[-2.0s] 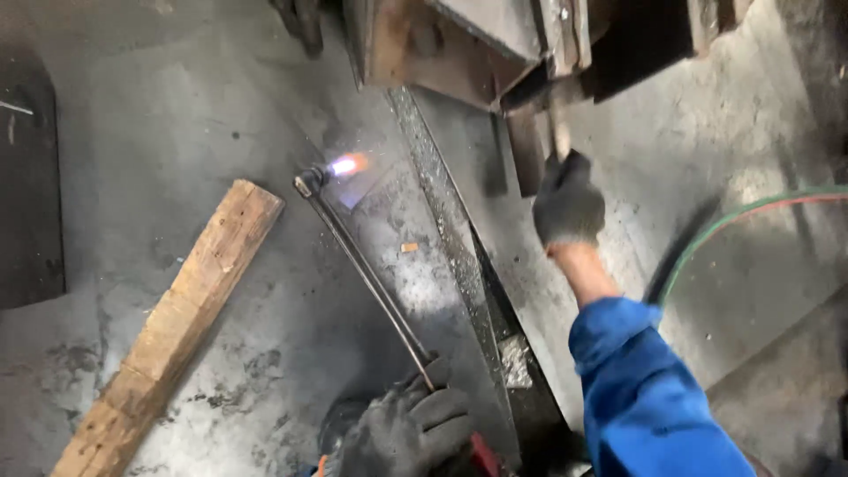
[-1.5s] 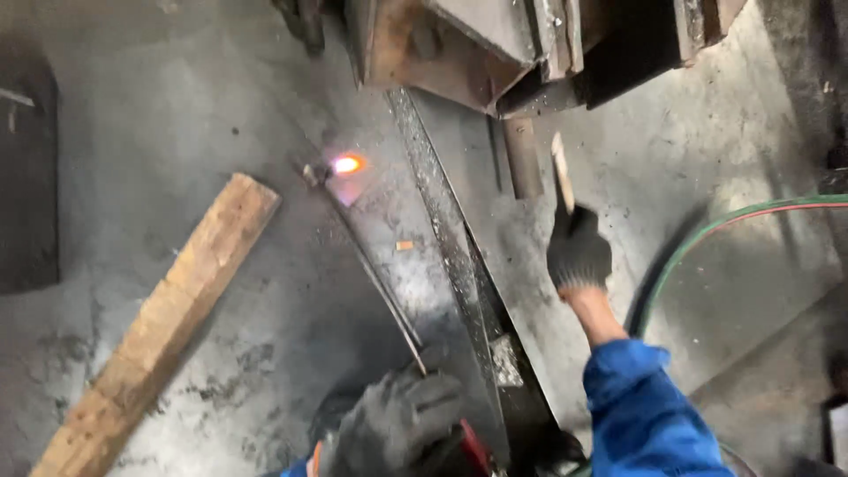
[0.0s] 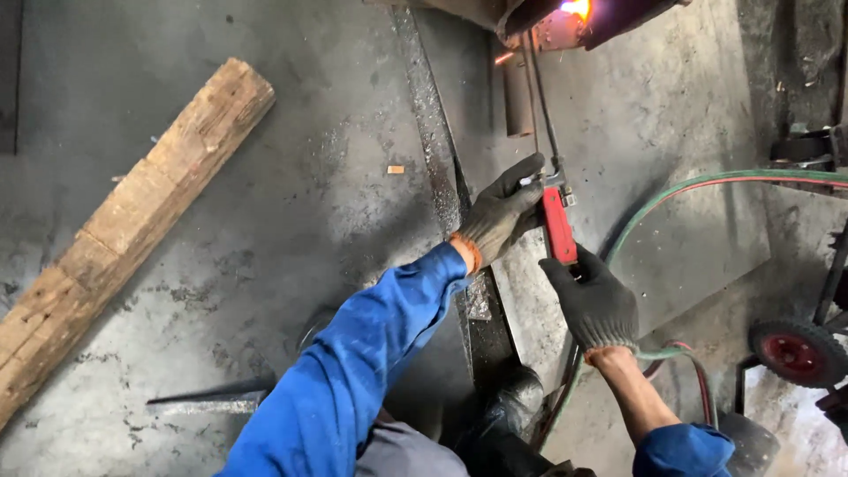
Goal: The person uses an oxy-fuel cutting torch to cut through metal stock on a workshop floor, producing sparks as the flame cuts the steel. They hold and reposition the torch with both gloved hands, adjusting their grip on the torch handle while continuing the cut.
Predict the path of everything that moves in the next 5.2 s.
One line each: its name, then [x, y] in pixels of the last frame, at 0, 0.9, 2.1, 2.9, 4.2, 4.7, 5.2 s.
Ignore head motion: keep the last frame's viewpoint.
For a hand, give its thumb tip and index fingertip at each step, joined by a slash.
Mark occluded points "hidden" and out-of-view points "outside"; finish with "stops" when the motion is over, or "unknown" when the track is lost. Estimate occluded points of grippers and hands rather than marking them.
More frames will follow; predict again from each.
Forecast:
oxy-fuel cutting torch with red handle: [555, 192] [547, 181] [529, 180] stops
left hand: [537, 189]/[542, 159] [531, 175]/[538, 147] [516, 165]/[522, 151] [521, 157]/[532, 150] [517, 161]/[526, 150] stops
right hand: [544, 264]/[570, 246] [528, 262]/[561, 231] [505, 252]/[534, 235] [513, 253]/[547, 233] [507, 255]/[543, 231] stops

